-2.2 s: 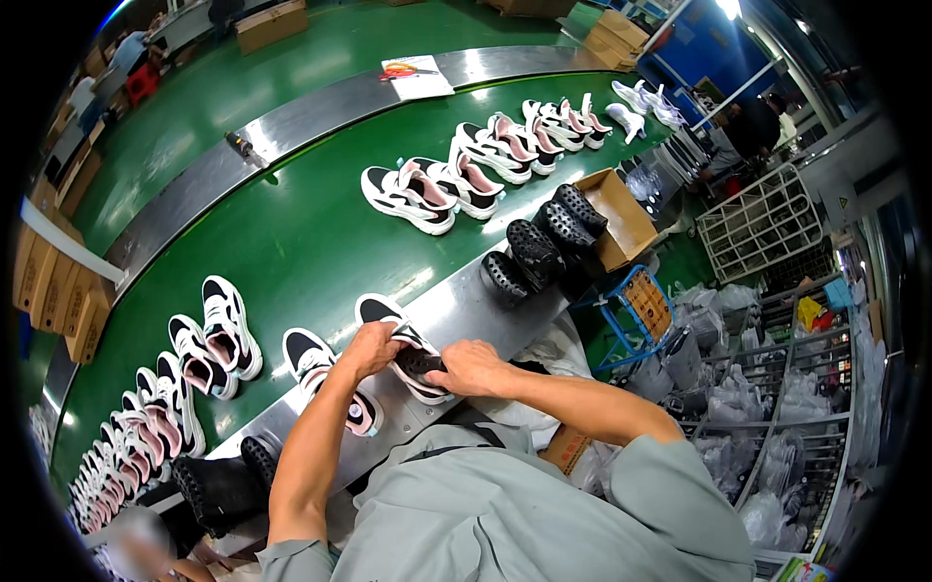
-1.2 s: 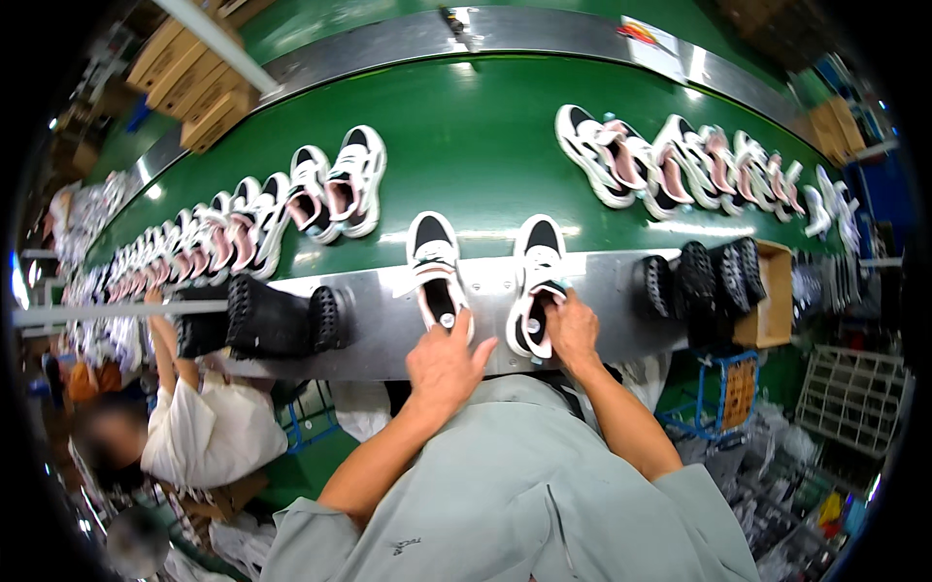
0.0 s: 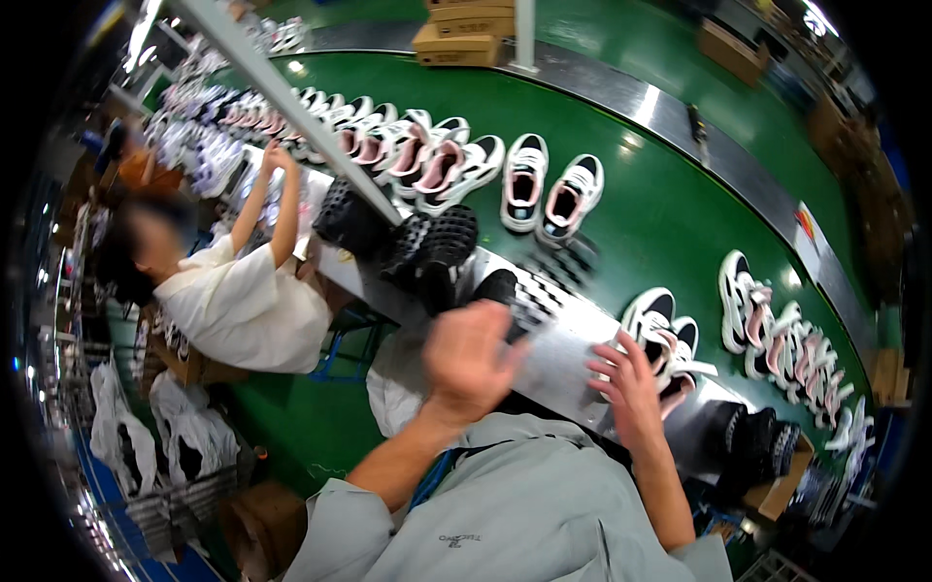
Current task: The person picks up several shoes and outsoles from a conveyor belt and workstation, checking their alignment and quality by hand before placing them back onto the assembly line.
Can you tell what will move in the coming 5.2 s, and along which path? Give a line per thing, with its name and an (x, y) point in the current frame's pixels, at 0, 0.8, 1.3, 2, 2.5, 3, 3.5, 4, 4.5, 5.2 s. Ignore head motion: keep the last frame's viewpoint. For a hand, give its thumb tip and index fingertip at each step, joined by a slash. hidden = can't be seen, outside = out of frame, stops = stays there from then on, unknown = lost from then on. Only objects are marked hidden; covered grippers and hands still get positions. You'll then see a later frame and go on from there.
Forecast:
white and black sneaker: (641, 327) (641, 327) (632, 349) (629, 357) (632, 355) (638, 360) (635, 367) (626, 379) (624, 403) (620, 355)
black perforated shoe insert: (550, 284) (668, 434) (671, 388) hidden hidden hidden hidden hidden hidden hidden
left hand: (508, 346)/(491, 315) (664, 379)/(664, 376) (659, 352)/(671, 343) (639, 383)/(642, 335) (618, 366)/(630, 350) (644, 387)/(656, 378) (632, 413)/(644, 404) (610, 409)/(603, 377) (616, 394)/(654, 362) (613, 384)/(605, 361)
right hand: (626, 360)/(620, 343) (659, 454)/(676, 442) (662, 408)/(675, 412) (658, 383)/(675, 374) (658, 384)/(648, 368) (683, 366)/(677, 369) (685, 381)/(674, 377) (681, 385)/(680, 388) (667, 403)/(667, 401) (657, 393)/(664, 385)

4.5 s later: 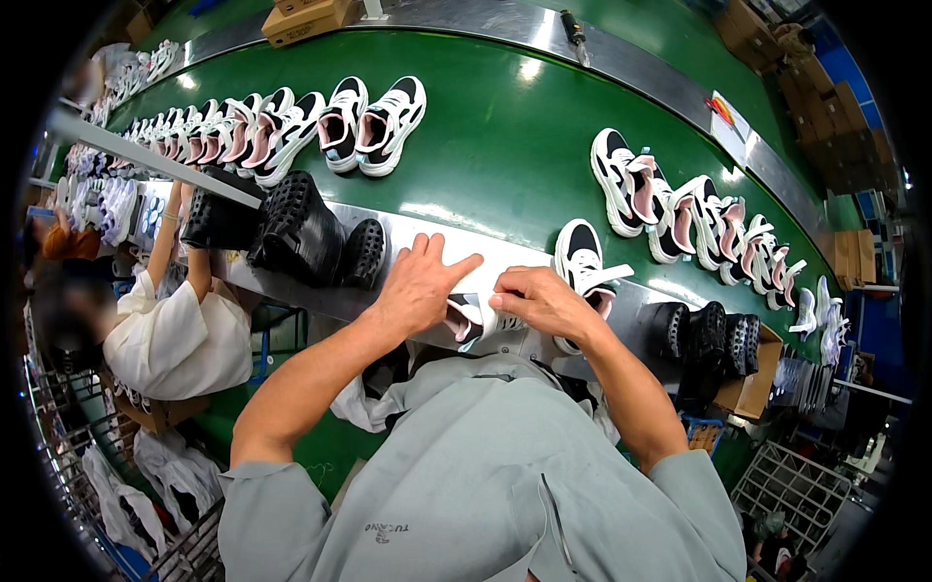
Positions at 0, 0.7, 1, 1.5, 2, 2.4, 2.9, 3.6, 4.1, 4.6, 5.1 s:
white and black sneaker: (484, 313) (475, 264) (475, 264) (479, 264) (479, 264) (479, 264) (479, 264) (479, 264) (479, 264) (479, 264) (509, 263)
white and black sneaker: (584, 276) (584, 276) (584, 276) (609, 294) (625, 290) (617, 293) (608, 288) (600, 304) (590, 296) (594, 299) (580, 295)
left hand: (446, 302)/(477, 256) (457, 293)/(444, 272) (458, 286)/(454, 283) (565, 311)/(560, 292) (562, 311)/(568, 294) (566, 326)/(578, 318) (566, 316)/(546, 318) (562, 311)/(543, 318) (560, 307)/(545, 317) (570, 323)/(567, 315) (542, 347)/(549, 322)
right hand: (496, 298)/(505, 298) (499, 291)/(508, 282) (485, 293)/(493, 283) (583, 314)/(607, 298) (577, 323)/(593, 306) (571, 319)/(574, 326) (567, 320)/(569, 325) (597, 275)/(595, 287) (575, 316)/(575, 325) (581, 333)/(587, 334) (578, 330)/(586, 329)

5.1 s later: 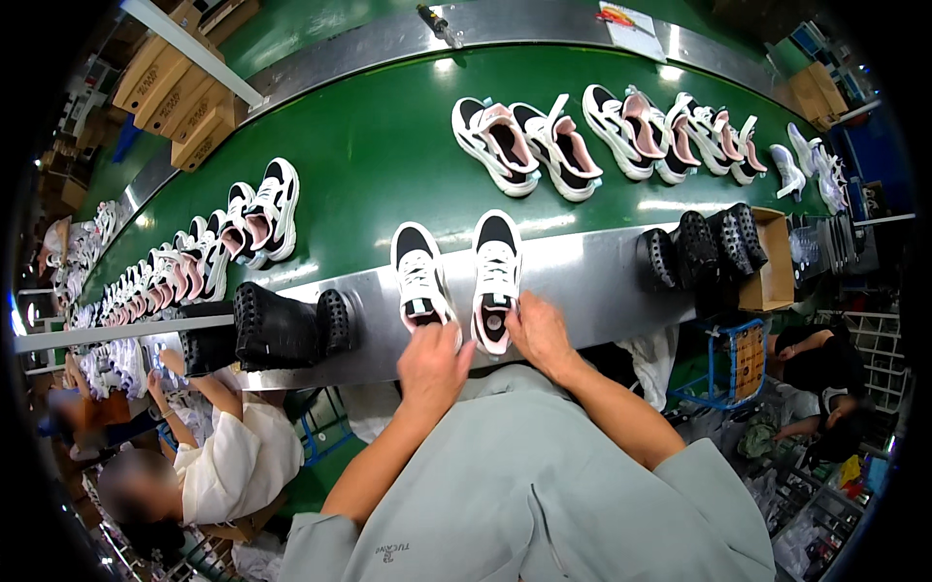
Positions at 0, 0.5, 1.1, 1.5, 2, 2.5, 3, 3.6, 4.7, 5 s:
white and black sneaker: (421, 279) (398, 252) (325, 209) stops
white and black sneaker: (495, 279) (449, 245) (371, 196) stops
white and black sneaker: (492, 145) (492, 145) (489, 137) (494, 149) (462, 253) (445, 264) (450, 263) (458, 261) (466, 268) (466, 268)
white and black sneaker: (556, 150) (556, 150) (556, 143) (550, 172) (527, 274) (515, 274) (517, 275) (516, 277) (561, 263) (560, 260)
black perforated shoe insert: (747, 236) (747, 236) (747, 236) (747, 236) (750, 234) (667, 241) (782, 237) (764, 240) hidden hidden
left hand: (471, 349)/(461, 324) (446, 312)/(437, 296) (559, 209)/(554, 164) (553, 206)/(533, 193) (498, 313)/(491, 276) (507, 272)/(492, 269) (506, 281)/(500, 257) (503, 276)/(498, 269) (561, 298)/(544, 230) (559, 291)/(535, 263)
right hand: (511, 314)/(521, 309) (504, 295)/(508, 286) (593, 329)/(591, 325) (718, 341)/(717, 338) (751, 255)/(767, 263) (692, 275)/(705, 280) (783, 258)/(792, 278) (751, 265)/(766, 278) (579, 294)/(596, 269) (579, 272)/(586, 262)

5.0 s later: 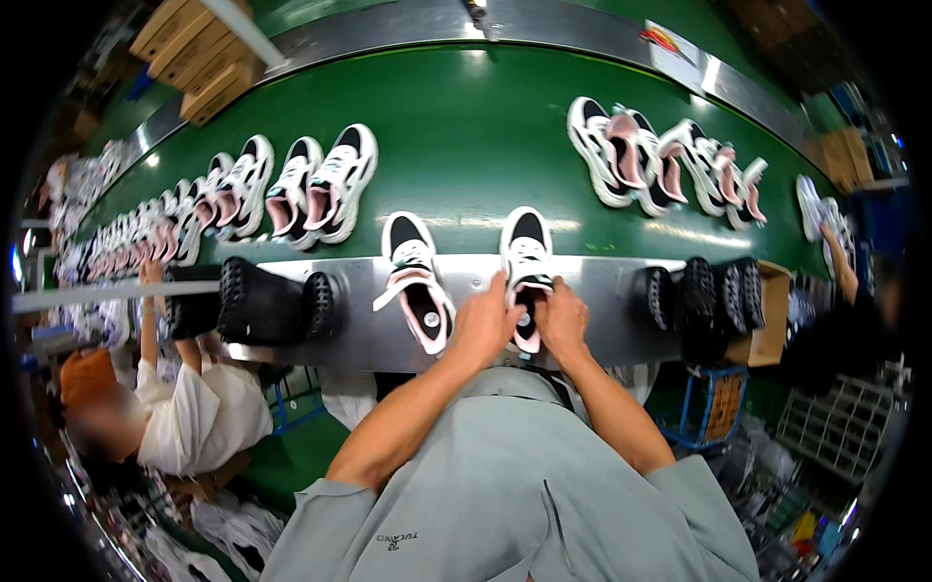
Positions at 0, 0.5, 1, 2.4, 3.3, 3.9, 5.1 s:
white and black sneaker: (415, 281) (451, 275) (441, 278) (478, 260) (475, 281) (478, 284) (471, 243)
white and black sneaker: (527, 276) (525, 271) (548, 265) (548, 265) (548, 265) (548, 265) (515, 254)
black perforated shoe insert: (233, 297) (233, 297) (233, 310) (505, 317) hidden hidden hidden
left hand: (514, 312)/(495, 279) (460, 343)/(445, 324) (234, 337)/(211, 337) (487, 252)/(468, 228) (483, 278)/(467, 283) (470, 299)/(477, 279) (491, 315)/(492, 300)
right hand: (542, 294)/(552, 285) (524, 302)/(545, 288) (490, 321)/(499, 321) (524, 349)/(550, 338) (487, 316)/(495, 300) (493, 305)/(512, 299) (591, 296)/(599, 270)

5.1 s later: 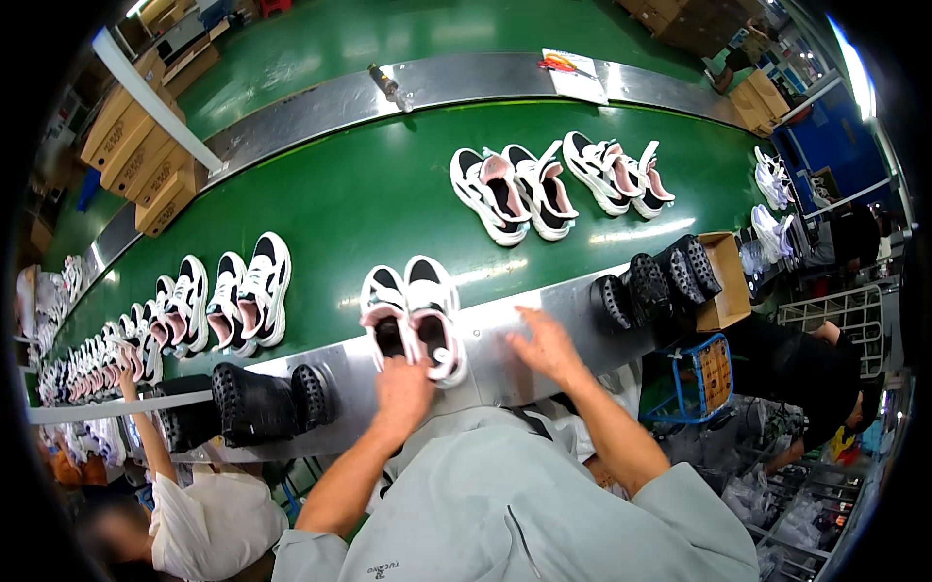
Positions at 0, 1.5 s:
white and black sneaker: (387, 320) (322, 271)
white and black sneaker: (434, 317) (361, 267)
white and black sneaker: (488, 195) (397, 333)
white and black sneaker: (540, 191) (459, 334)
left hand: (425, 380)/(422, 366) (449, 340)/(445, 328)
right hand: (510, 337)/(514, 310) (685, 298)/(704, 293)

